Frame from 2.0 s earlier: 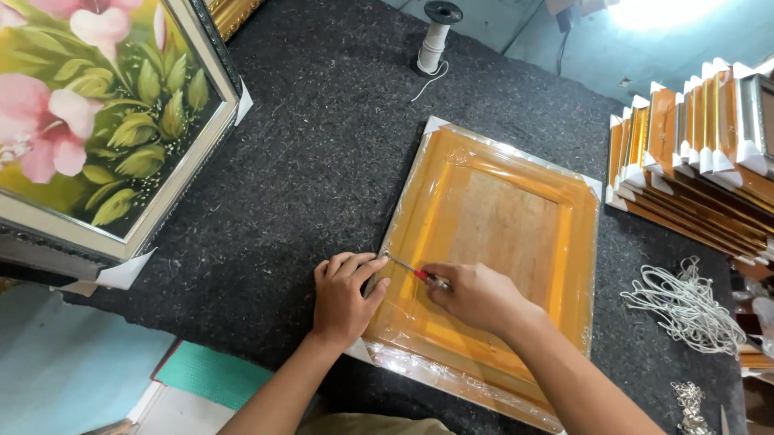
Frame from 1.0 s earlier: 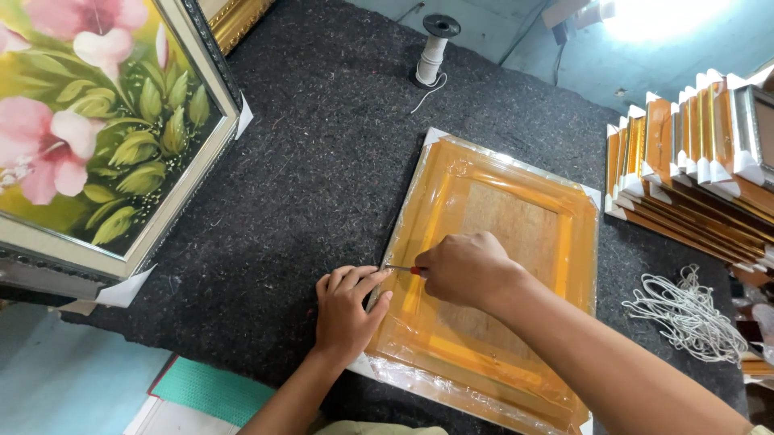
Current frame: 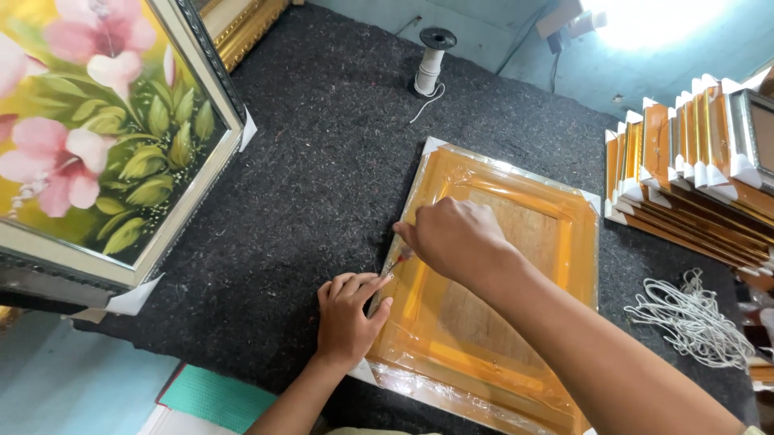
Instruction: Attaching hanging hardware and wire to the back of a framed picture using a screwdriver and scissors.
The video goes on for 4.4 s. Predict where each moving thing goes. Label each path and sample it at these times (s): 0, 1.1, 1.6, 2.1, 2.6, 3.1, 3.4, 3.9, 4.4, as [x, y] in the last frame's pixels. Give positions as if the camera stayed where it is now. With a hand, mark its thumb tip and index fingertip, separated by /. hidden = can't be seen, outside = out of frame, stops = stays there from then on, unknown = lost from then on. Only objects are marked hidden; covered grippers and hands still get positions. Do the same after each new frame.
right hand: [398, 226]/[434, 242] [396, 248]/[419, 245] [395, 258]/[401, 250] [397, 265]/[424, 254] [388, 223]/[440, 258] [392, 265]/[424, 252] [392, 222]/[423, 231] [406, 258]/[399, 262] [410, 237]/[441, 252]

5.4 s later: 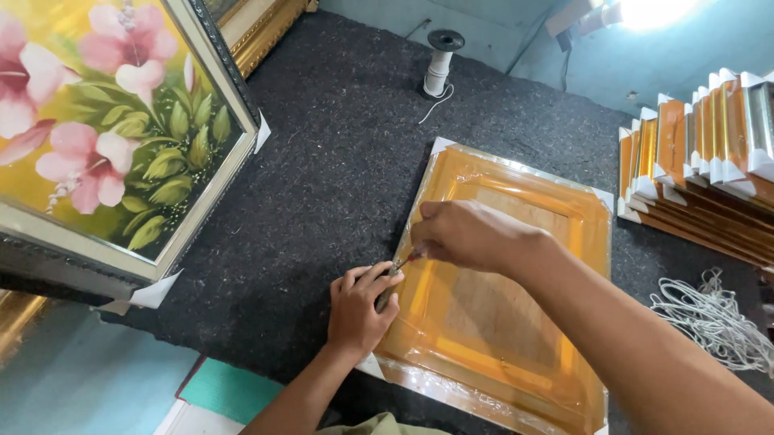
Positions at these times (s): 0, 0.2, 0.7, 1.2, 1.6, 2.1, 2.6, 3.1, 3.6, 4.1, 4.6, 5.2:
right hand: [420, 257]/[428, 252] [408, 259]/[401, 239] [409, 245]/[416, 252] [403, 217]/[447, 227] [406, 256]/[412, 257] [409, 224]/[426, 233] [412, 247]/[399, 229] [411, 239]/[428, 241] [401, 223]/[429, 214] [415, 250]/[417, 259] [425, 230]/[438, 236] [421, 244]/[391, 217]

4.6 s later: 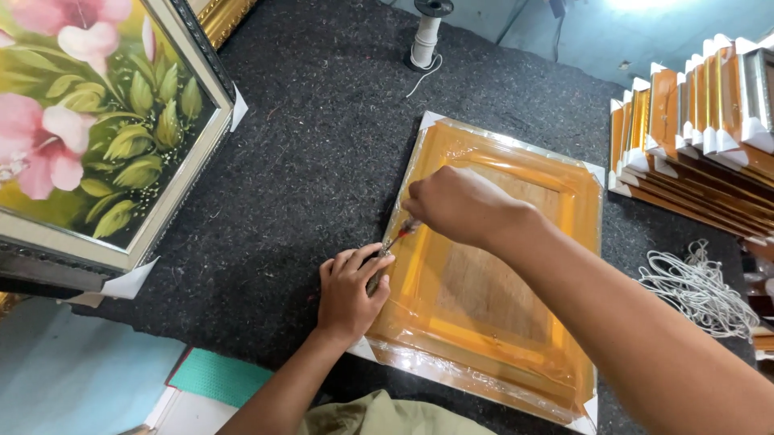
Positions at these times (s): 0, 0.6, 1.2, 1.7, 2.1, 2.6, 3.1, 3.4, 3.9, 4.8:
screwdriver with clear handle and red collar: [406, 228] [401, 225] [408, 228] [414, 230] [413, 225] [413, 230] [415, 227] [411, 231] [422, 236] [448, 278]
left hand: [383, 280]/[392, 260] [384, 278]/[395, 261] [384, 279]/[395, 256] [384, 279]/[393, 263] [384, 277]/[381, 252] [382, 267]/[373, 248] [386, 265]/[375, 250] [384, 267]/[374, 252] stops
right hand: [419, 209]/[432, 215] [415, 225]/[382, 197] [421, 231]/[405, 232] [415, 204]/[437, 204] [431, 216]/[413, 205] [426, 211]/[424, 202] [421, 230]/[395, 188] [420, 213]/[410, 196] [426, 235]/[400, 202] [391, 260]/[391, 246]

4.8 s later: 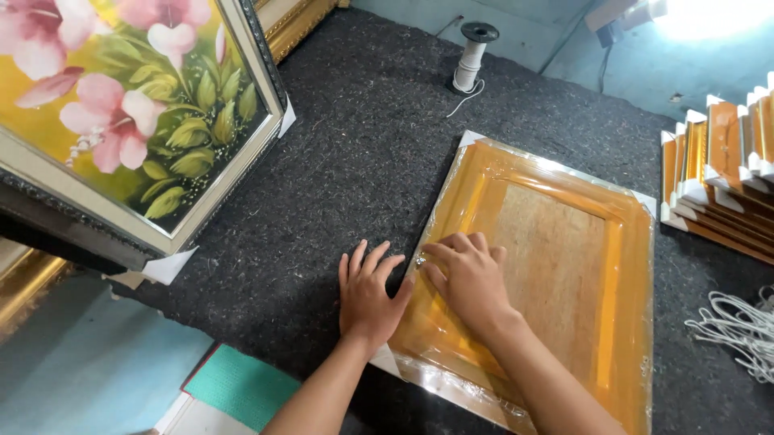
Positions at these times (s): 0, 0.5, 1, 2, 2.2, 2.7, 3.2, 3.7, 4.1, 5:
screwdriver with clear handle and red collar: [481, 290] [490, 312] stops
small metal picture hanger: [420, 257] [429, 260] [502, 317] outside outside outside outside outside outside outside
left hand: [412, 278]/[404, 260] [410, 279]/[406, 262] [497, 327]/[502, 312] outside outside outside outside outside outside outside
right hand: [425, 270]/[426, 255] [429, 260]/[431, 270] [513, 317]/[496, 305] outside outside outside outside outside outside outside

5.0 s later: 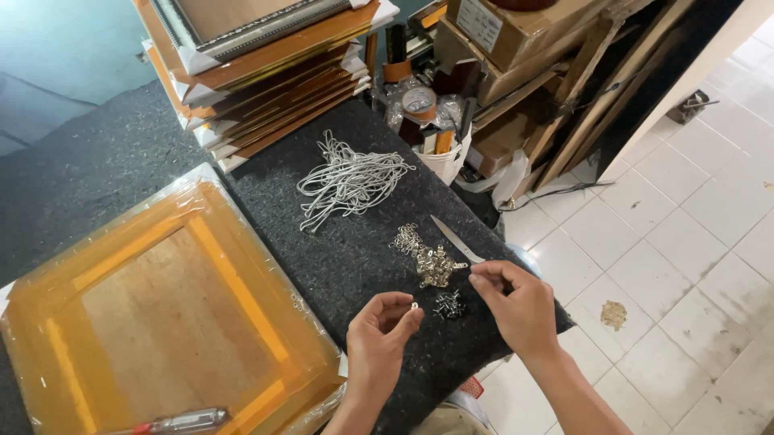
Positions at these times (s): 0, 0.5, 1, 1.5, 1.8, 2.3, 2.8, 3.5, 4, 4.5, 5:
small metal picture hanger: [415, 307] [289, 362] outside outside outside hidden hidden outside outside outside outside
left hand: [419, 309]/[416, 305] [297, 366]/[288, 371] outside outside outside outside outside outside outside outside outside
right hand: [471, 278]/[470, 275] [320, 338]/[307, 333] outside/[147, 426] outside outside/[135, 422] outside outside outside outside outside outside

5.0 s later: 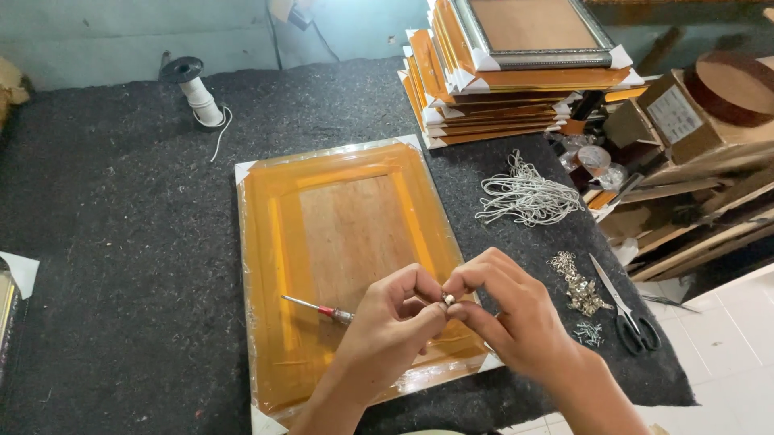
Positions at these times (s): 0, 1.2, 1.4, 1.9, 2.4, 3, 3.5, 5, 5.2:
small metal picture hanger: [449, 300] [445, 292] [441, 299] [437, 293] [439, 288] [439, 287] [438, 282] [540, 277] [551, 261]
left hand: [448, 307]/[436, 314] [437, 287]/[441, 306] [432, 290]/[430, 311] [432, 287]/[435, 304] [429, 290]/[428, 299] [430, 288]/[426, 305] [425, 285]/[427, 300] [539, 276]/[540, 271] [553, 267]/[555, 265]
right hand: [450, 303]/[450, 293] [459, 275]/[453, 297] [452, 290]/[442, 300] [439, 298]/[440, 291] [444, 296]/[444, 284] [444, 296]/[446, 291] [463, 296]/[466, 290] [593, 241]/[582, 236] [608, 241]/[587, 255]

